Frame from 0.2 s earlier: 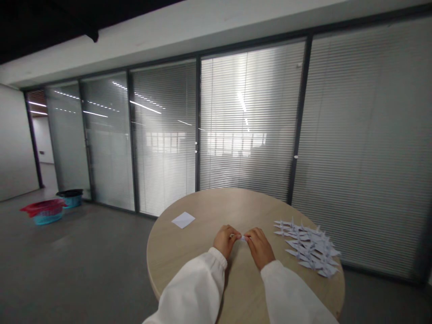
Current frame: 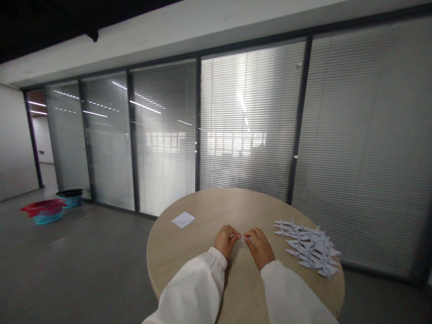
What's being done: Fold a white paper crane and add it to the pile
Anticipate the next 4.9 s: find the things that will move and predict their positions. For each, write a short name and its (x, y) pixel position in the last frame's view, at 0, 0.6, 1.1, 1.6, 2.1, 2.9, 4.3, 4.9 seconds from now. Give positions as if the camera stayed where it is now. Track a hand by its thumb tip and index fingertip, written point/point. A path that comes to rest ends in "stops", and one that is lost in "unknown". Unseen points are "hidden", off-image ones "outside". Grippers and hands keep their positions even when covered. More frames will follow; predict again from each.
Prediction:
left hand: (240, 235)/(241, 238) (241, 239)/(243, 241) (241, 234)/(241, 236) (241, 236)/(240, 237) (239, 235)/(239, 237) (243, 240)/(241, 228) stops
right hand: (246, 238)/(245, 238) (247, 239)/(246, 243) (246, 236)/(247, 238) (246, 237)/(248, 241) (246, 236)/(247, 240) (248, 236)/(247, 240) (241, 244)/(240, 249) (246, 237)/(244, 236)

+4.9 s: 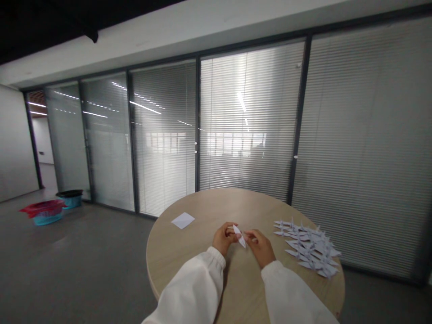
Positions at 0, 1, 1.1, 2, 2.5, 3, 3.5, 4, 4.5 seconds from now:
left hand: (242, 236)/(238, 227) (244, 237)/(243, 230) (244, 238)/(242, 229) (242, 239)/(239, 235) stops

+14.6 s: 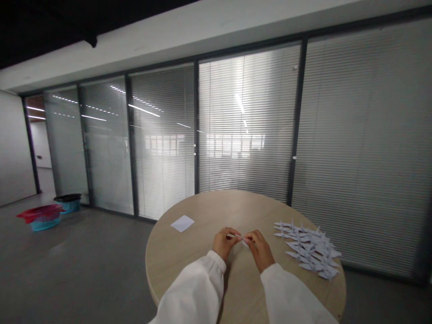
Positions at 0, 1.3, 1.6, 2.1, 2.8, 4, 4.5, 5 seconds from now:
white paper crane: (241, 238) (242, 245) (241, 247) (241, 249) (239, 244) (238, 239) (235, 240) (237, 248)
left hand: (241, 237)/(240, 236) (240, 238)/(236, 227) (240, 237)/(234, 225) (241, 236)/(234, 227) (242, 236)/(244, 241) (241, 236)/(241, 240) (237, 232)/(236, 236) (241, 239)/(239, 246)
right hand: (247, 239)/(245, 241) (240, 245)/(243, 246) (240, 247)/(242, 249) (240, 249)/(243, 250) (238, 251)/(239, 254) (238, 249)/(239, 254) (242, 255)/(238, 243) (242, 253)/(238, 247)

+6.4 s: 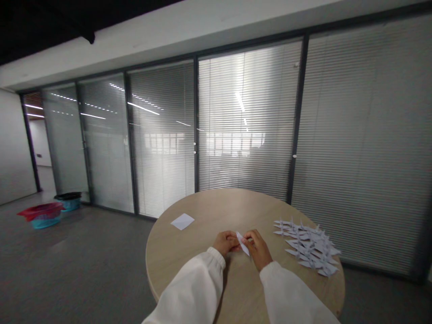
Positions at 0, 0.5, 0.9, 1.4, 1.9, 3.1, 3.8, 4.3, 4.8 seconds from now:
left hand: (243, 241)/(240, 239) (242, 240)/(240, 238) (242, 236)/(240, 237) (241, 234)/(240, 235) (243, 236)/(242, 239) (241, 234)/(238, 235) stops
right hand: (245, 239)/(244, 241) (245, 238)/(246, 240) (243, 238)/(246, 236) (241, 242)/(242, 250) (242, 241)/(241, 251) (240, 243)/(239, 247) (243, 238)/(241, 244) (243, 239)/(240, 244) (243, 238)/(245, 245)

